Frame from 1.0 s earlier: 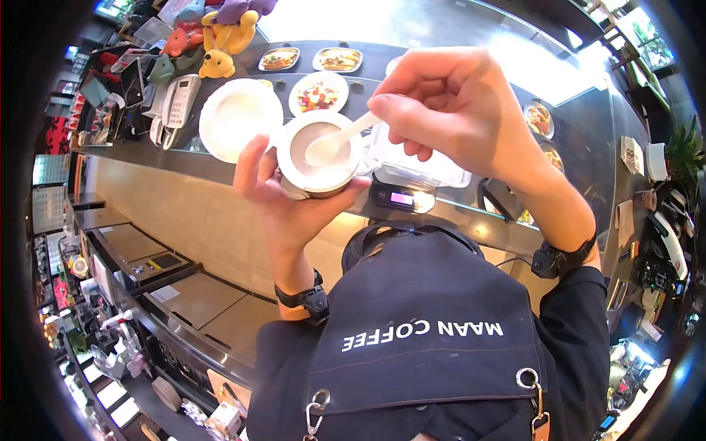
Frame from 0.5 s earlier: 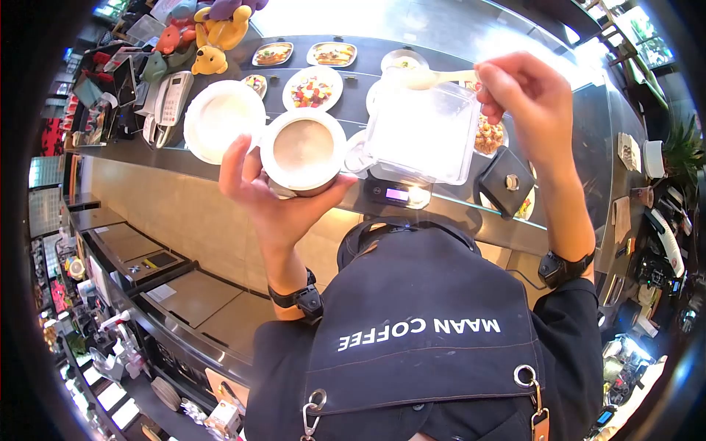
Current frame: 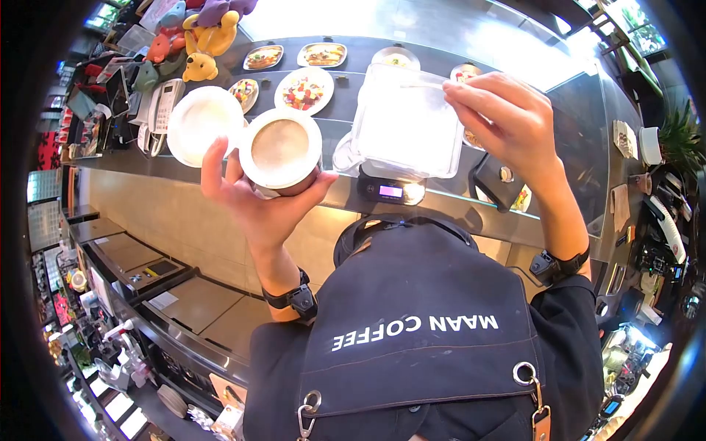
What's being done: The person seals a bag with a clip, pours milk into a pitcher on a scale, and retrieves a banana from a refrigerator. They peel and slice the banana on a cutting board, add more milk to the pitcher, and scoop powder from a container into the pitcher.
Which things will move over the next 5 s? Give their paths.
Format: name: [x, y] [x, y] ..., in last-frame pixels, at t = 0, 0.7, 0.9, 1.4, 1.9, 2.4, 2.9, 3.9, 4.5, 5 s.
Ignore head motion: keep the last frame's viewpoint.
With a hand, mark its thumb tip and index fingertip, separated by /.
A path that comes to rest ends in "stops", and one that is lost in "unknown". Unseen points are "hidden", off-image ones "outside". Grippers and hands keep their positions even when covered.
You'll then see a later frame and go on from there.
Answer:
dark powder container with white flip lid: [281, 152] [320, 273] [343, 332] [425, 432] outside outside outside outside outside outside
small white plastic spoon: [419, 85] [324, 297] [340, 356] hidden hidden hidden hidden hidden hidden hidden
left hand: [331, 168]/[217, 141] [365, 273]/[212, 289] [384, 321]/[249, 356] [442, 427]/[387, 440] outside outside outside outside outside outside
right hand: [461, 100]/[458, 89] [383, 279]/[356, 279] [389, 345]/[377, 351] outside outside outside outside outside outside outside

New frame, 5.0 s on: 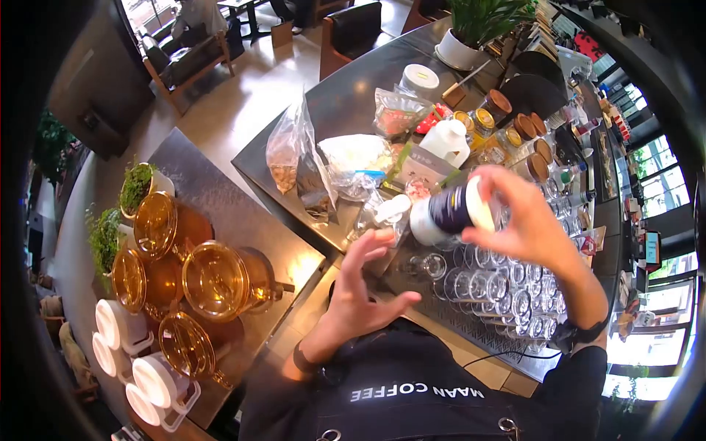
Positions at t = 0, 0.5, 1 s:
dark powder container with white flip lid: [452, 212] [394, 161] [395, 166]
left hand: [416, 300]/[372, 230] [351, 265]/[342, 238] [348, 238]/[349, 229]
right hand: [472, 238]/[483, 194] [401, 167]/[410, 145] [397, 171]/[400, 149]

